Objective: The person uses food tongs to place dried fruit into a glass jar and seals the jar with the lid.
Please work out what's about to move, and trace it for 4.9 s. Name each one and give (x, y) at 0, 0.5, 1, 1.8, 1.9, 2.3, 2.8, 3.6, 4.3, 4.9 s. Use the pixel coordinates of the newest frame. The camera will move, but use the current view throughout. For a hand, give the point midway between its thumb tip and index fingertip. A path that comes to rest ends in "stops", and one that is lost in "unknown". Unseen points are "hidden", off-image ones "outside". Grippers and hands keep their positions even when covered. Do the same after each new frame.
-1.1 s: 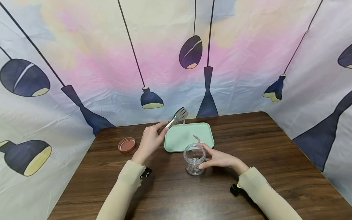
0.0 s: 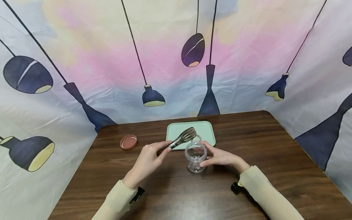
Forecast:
metal food tongs: (175, 143) (177, 145) (178, 143) (178, 123) (179, 123) (184, 130) (185, 139) (184, 139) (183, 137) (187, 137)
left hand: (167, 146) (169, 148) (170, 146) (171, 127) (172, 126) (179, 132) (180, 139) (179, 140) (178, 139) (183, 139)

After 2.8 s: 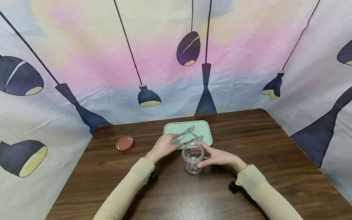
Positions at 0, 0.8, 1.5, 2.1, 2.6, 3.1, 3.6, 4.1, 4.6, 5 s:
metal food tongs: (182, 139) (181, 139) (180, 138) (184, 137) (184, 135) (181, 136) (175, 127) (169, 116) (158, 109) (160, 117)
curved dried fruit strip: (195, 136) (195, 136) (195, 136) (195, 136) (200, 130) (200, 132) (194, 121) (192, 108) (189, 96) (197, 112)
left hand: (177, 139) (176, 140) (175, 139) (179, 139) (181, 136) (178, 137) (170, 128) (164, 116) (152, 111) (154, 120)

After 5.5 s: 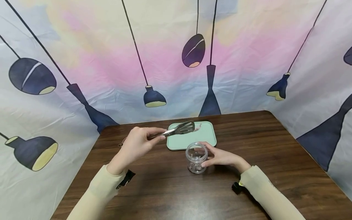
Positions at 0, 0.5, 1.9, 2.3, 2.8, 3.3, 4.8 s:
metal food tongs: (167, 133) (167, 144) (171, 146) (171, 144) (171, 136) (169, 128) (152, 122)
curved dried fruit strip: (197, 128) (199, 144) hidden hidden hidden hidden hidden
left hand: (162, 135) (164, 145) (167, 147) (167, 146) (165, 139) (161, 131) (147, 122)

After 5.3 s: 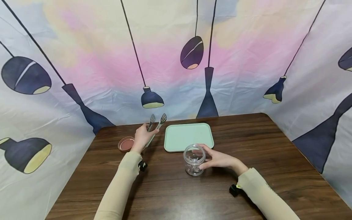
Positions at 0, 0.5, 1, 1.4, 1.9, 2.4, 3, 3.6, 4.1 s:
metal food tongs: (154, 129) (156, 133) (159, 139) (159, 142) stops
left hand: (149, 128) (149, 131) (152, 136) (154, 138) (153, 137) (136, 129) (125, 136) (124, 144) (123, 146)

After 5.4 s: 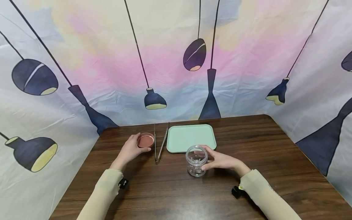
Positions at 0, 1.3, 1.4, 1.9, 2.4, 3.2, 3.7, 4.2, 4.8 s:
reddish-brown jar lid: (146, 141) (175, 147) (176, 147) (178, 146) (179, 146) (177, 152) (183, 149) (197, 150) (200, 152)
left hand: (140, 140) (171, 147) (172, 148) (173, 147) (174, 147) (173, 152) (182, 148) (197, 150) (202, 153)

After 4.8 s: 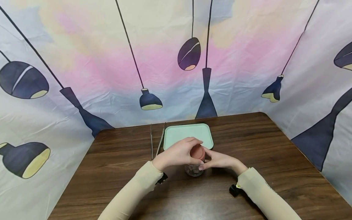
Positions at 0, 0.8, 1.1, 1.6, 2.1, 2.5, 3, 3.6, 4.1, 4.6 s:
left hand: (199, 153) (195, 153) (189, 154) (184, 154) (183, 158) (185, 143) (196, 147) (190, 149) (189, 150) (198, 150)

